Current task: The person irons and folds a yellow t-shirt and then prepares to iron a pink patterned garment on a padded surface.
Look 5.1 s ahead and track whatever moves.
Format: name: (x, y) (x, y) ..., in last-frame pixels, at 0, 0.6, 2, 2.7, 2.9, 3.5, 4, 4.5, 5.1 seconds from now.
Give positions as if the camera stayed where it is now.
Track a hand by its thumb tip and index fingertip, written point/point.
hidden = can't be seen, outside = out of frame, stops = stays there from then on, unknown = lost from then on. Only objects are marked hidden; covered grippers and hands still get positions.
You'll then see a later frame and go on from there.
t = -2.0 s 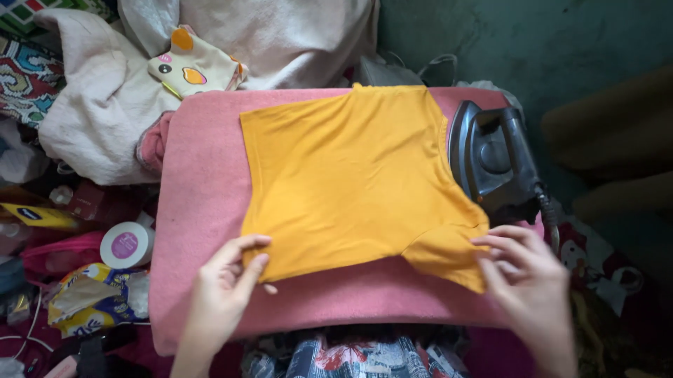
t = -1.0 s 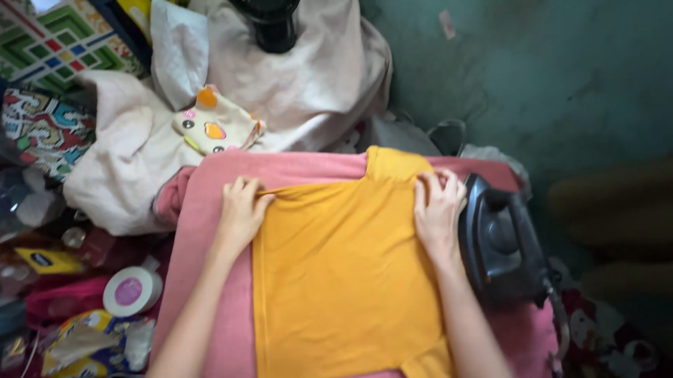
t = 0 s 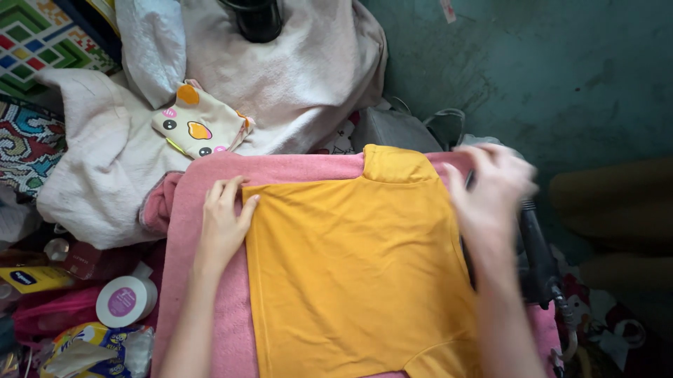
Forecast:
yellow t-shirt: (357, 271) (358, 278) (356, 275) (357, 274) (360, 276) (358, 292) (361, 302) (357, 307) (355, 282)
black clothes iron: (526, 247) (493, 220) (346, 220) (386, 215) (366, 223) (337, 260) (329, 272) (328, 263) (335, 244)
left hand: (256, 199)/(248, 181) (256, 198)/(250, 187) (246, 188)/(235, 186) (247, 187)/(236, 184) (249, 188)/(239, 186) (251, 186)/(240, 186) (255, 186)/(239, 186) (254, 189)/(239, 187) (263, 316)/(245, 325)
right hand: (446, 171)/(460, 154) (479, 194)/(516, 174) (321, 219)/(347, 199) (369, 210)/(399, 193) (346, 223)/(375, 203) (311, 281)/(340, 257) (299, 291)/(326, 262) (295, 257)/(332, 246) (308, 231)/(345, 216)

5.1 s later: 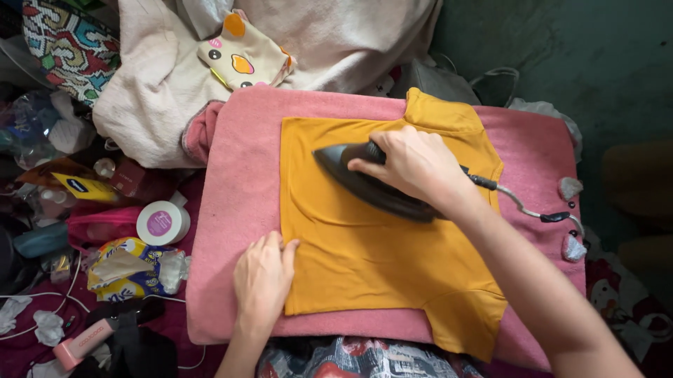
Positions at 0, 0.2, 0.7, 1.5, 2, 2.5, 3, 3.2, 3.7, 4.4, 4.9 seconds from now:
yellow t-shirt: (387, 225) (384, 234) (387, 239) (389, 195) (385, 191) (391, 192) (393, 212) (394, 211) (391, 201) (387, 234) (389, 219)
black clothes iron: (376, 181) (382, 200) (362, 200) (367, 235) (377, 229) (386, 230) (398, 256) (404, 252) (436, 233) (381, 193) (359, 169)
left hand: (297, 242)/(278, 249) (287, 246)/(272, 252) (284, 248)/(275, 256) (290, 299)/(276, 277) (289, 298)/(275, 281) (335, 142)/(335, 133) (345, 155)/(340, 134) (348, 156)/(340, 134) (347, 156)/(341, 134) (297, 110)/(296, 100) (297, 110)/(289, 108)
right hand: (352, 163)/(388, 155) (362, 197)/(390, 181) (336, 195)/(370, 185) (338, 241)/(372, 230) (355, 231)/(388, 220) (360, 238)/(393, 226) (371, 270)/(401, 257) (379, 262)/(411, 252) (419, 239)/(444, 227) (354, 192)/(389, 183) (334, 173)/(366, 159)

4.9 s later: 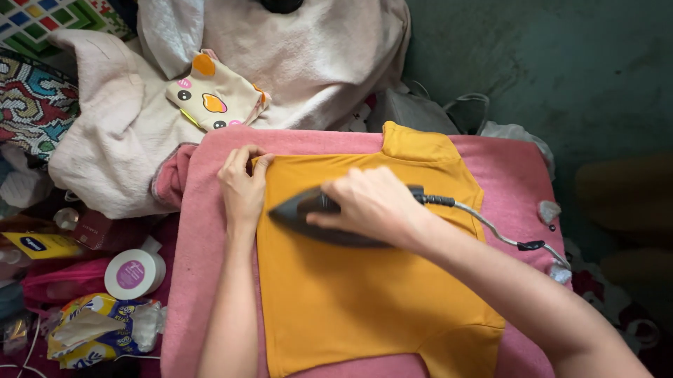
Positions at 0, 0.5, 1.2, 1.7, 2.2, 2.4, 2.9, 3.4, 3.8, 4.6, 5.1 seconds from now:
black clothes iron: (336, 215) (365, 211) (400, 207) (319, 194) (372, 188) (412, 190) (366, 190) (321, 211) (335, 215) (401, 212) (320, 191)
left hand: (269, 154)/(260, 153) (268, 157)/(261, 155) (268, 157)/(261, 156) (254, 151)/(252, 149) (271, 161)/(262, 156) (268, 160)/(262, 156) (260, 156)/(257, 154) (260, 156)/(257, 156) (255, 157)/(255, 155) stops
right hand: (311, 222)/(343, 204) (347, 216)/(381, 201) (388, 214)/(419, 196) (290, 190)/(326, 178) (351, 178)/(390, 168) (396, 178)/(431, 173) (343, 183)/(377, 170) (294, 212)/(332, 195) (311, 221)/(348, 201) (387, 210)/(417, 196) (295, 178)/(333, 168)

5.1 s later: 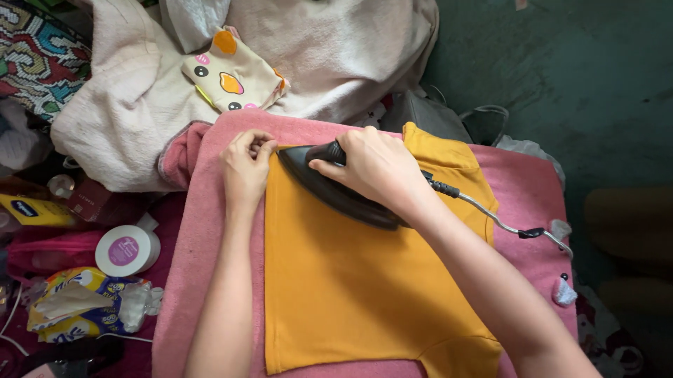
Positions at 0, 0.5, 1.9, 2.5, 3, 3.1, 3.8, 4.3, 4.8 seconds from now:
yellow t-shirt: (376, 254) (373, 286) (382, 256) stops
black clothes iron: (339, 183) (333, 243) (447, 233) (441, 255) (425, 192) (425, 192) (334, 187) (407, 193) (406, 216)
right hand: (315, 166)/(355, 161) (306, 254)/(341, 237) (432, 214)/(473, 217) (433, 260)/(464, 245) (413, 177)/(448, 168) (412, 181)/(449, 173) (304, 172)/(343, 163) (391, 175)/(431, 167) (388, 199)/(421, 194)

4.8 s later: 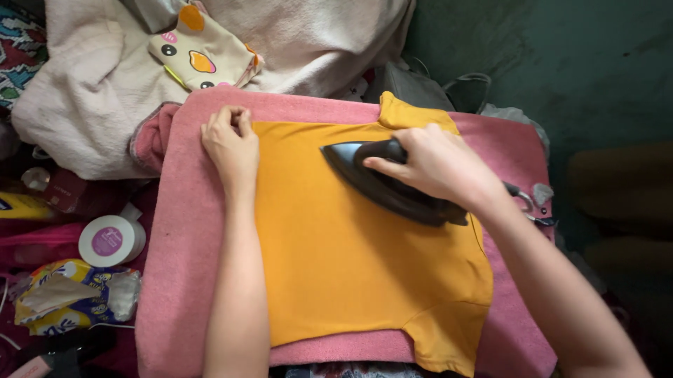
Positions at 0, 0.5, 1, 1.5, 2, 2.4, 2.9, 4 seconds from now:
yellow t-shirt: (366, 229) (358, 252) (367, 211) (368, 233) (366, 232) (366, 234) (364, 229) (356, 231)
black clothes iron: (387, 181) (310, 212) (376, 253) (429, 310) (475, 298) (394, 290) (317, 305) (316, 182)
left hand: (244, 116)/(241, 115) (259, 121)/(248, 121) (258, 121)/(251, 122) (257, 121)/(250, 122) (259, 122)/(251, 122) (258, 123)/(250, 123) (262, 124)/(254, 125) (203, 111)/(224, 115)
right hand: (368, 164)/(401, 158) (283, 210)/(325, 195) (360, 256)/(397, 243) (422, 318)/(449, 307) (477, 289)/(503, 293) (387, 302)/(416, 285) (282, 348)/(322, 323) (293, 171)/(338, 160)

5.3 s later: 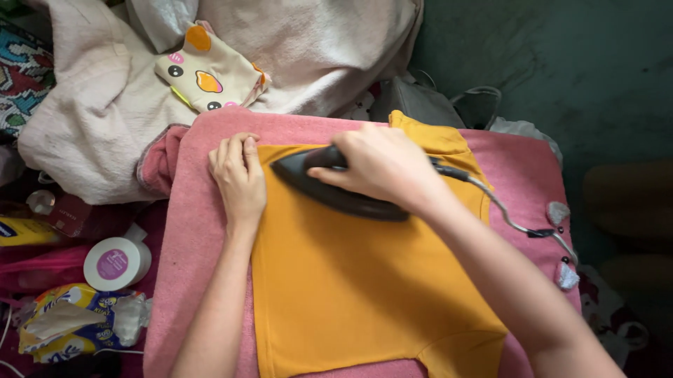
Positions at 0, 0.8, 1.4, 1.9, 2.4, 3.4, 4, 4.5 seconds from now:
yellow t-shirt: (373, 252) (380, 256) (381, 257) (384, 258) (384, 261) (377, 255) (376, 255) (372, 279)
black clothes iron: (339, 183) (422, 199) (352, 182) (374, 180) (403, 183) (407, 192) (330, 193) (350, 238)
left hand: (250, 141)/(255, 139) (268, 145)/(258, 141) (254, 141)/(253, 139) (263, 145)/(258, 141) (261, 143)/(258, 140) (250, 140)/(248, 138) (246, 140)/(240, 139) (245, 141)/(241, 141)
right hand: (312, 174)/(353, 159) (404, 192)/(439, 184) (322, 178)/(344, 162) (348, 172)/(360, 156) (378, 172)/(415, 159) (387, 178)/(420, 170) (296, 185)/(336, 170) (325, 249)/(363, 230)

